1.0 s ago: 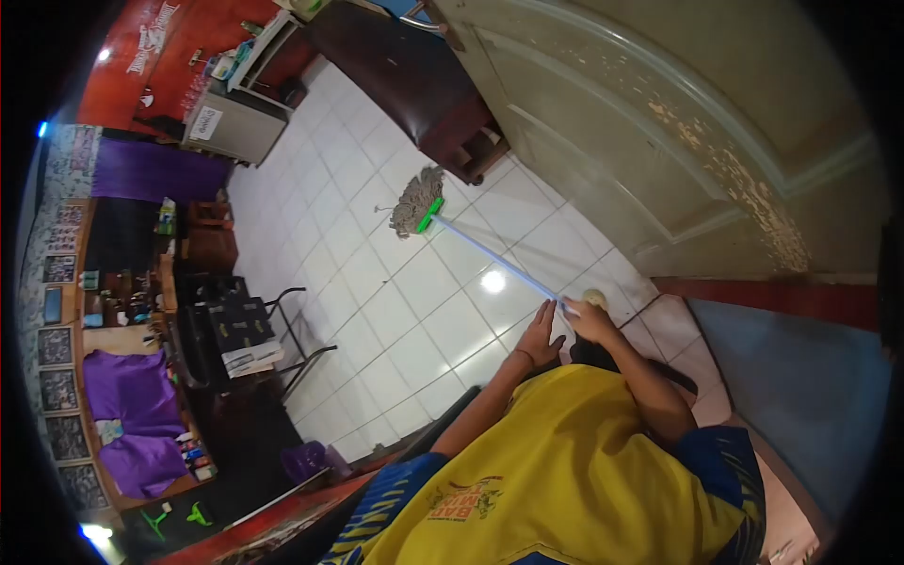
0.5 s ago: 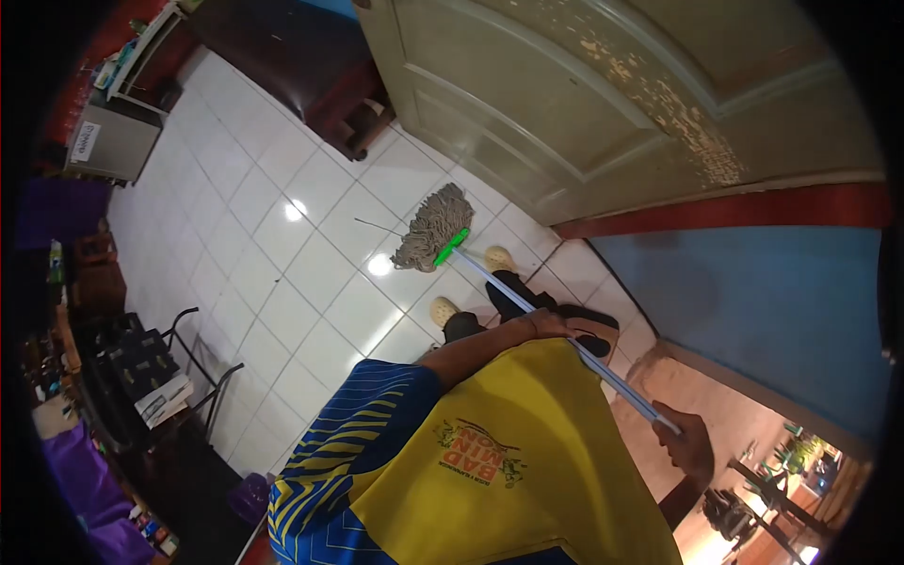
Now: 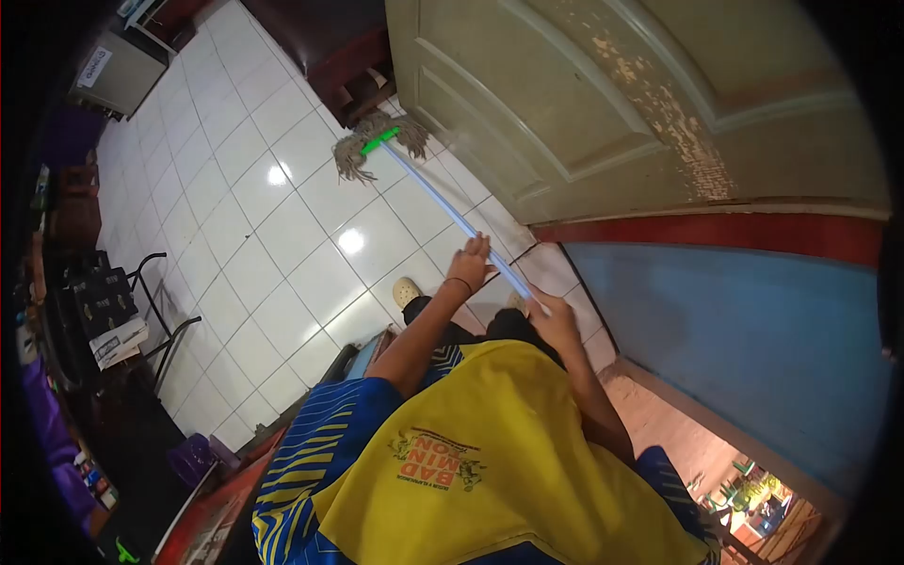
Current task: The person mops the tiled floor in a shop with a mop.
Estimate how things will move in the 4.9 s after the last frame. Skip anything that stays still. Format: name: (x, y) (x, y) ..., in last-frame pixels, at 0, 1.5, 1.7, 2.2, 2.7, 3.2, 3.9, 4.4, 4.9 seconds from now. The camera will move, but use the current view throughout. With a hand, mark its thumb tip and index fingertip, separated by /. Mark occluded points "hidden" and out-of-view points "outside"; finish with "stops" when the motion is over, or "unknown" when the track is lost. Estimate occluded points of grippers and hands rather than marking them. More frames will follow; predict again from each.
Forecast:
string mop with light blue handle and green clamp: (445, 206) (547, 236) (522, 204) (597, 283) (617, 332) (543, 270) (585, 338) (538, 322) (419, 296)
left hand: (492, 269)/(485, 238) (583, 290)/(578, 272) (560, 315)/(552, 302) (613, 331)/(611, 305) (625, 379)/(623, 373) (537, 308)/(541, 292) (610, 378)/(604, 365) (594, 370)/(578, 344) (478, 324)/(464, 298)
right hand: (529, 302)/(530, 288) (611, 288)/(605, 276) (563, 251)/(561, 247) (660, 355)/(658, 345) (699, 437)/(697, 427) (597, 348)/(595, 339) (682, 435)/(684, 424) (667, 412)/(663, 408) (526, 354)/(526, 342)

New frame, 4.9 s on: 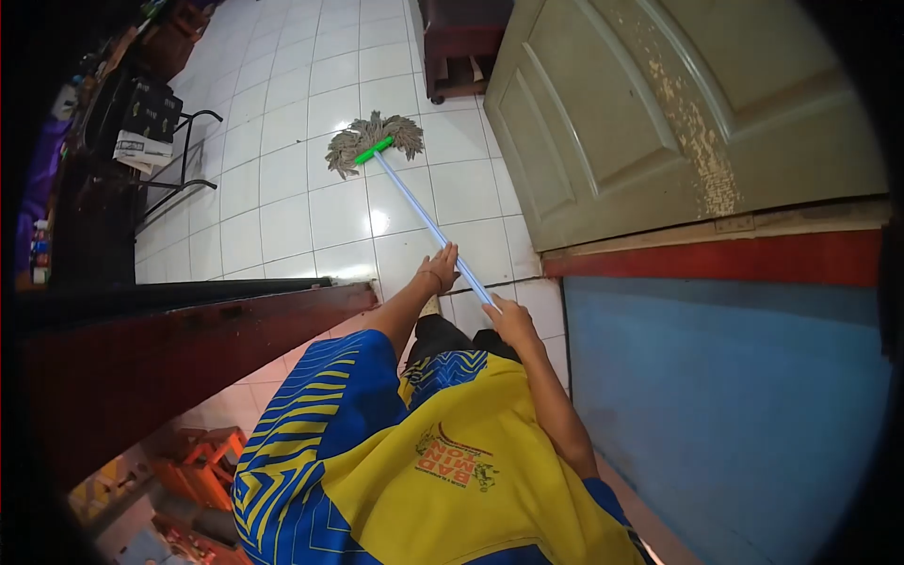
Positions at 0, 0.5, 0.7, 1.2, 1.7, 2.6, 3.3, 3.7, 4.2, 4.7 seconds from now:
string mop with light blue handle and green clamp: (420, 212) (543, 319) (577, 344) (536, 290) (510, 294) (545, 303) (535, 279) (498, 291) (572, 273) (457, 286)
left hand: (456, 276)/(456, 247) (579, 388)/(591, 382) (599, 402)/(606, 391) (580, 320)/(580, 313) (501, 294)/(491, 295) (544, 318)/(540, 315) (576, 308)/(574, 304) (492, 305)/(488, 304) (604, 307)/(605, 301) (455, 293)/(447, 290)
right hand: (490, 308)/(495, 301) (664, 453)/(667, 452) (700, 485)/(689, 488) (720, 350)/(720, 355) (641, 327)/(642, 329) (700, 343)/(700, 345) (747, 310)/(730, 333) (663, 290)/(650, 308) (769, 352)/(742, 345) (611, 344)/(585, 341)

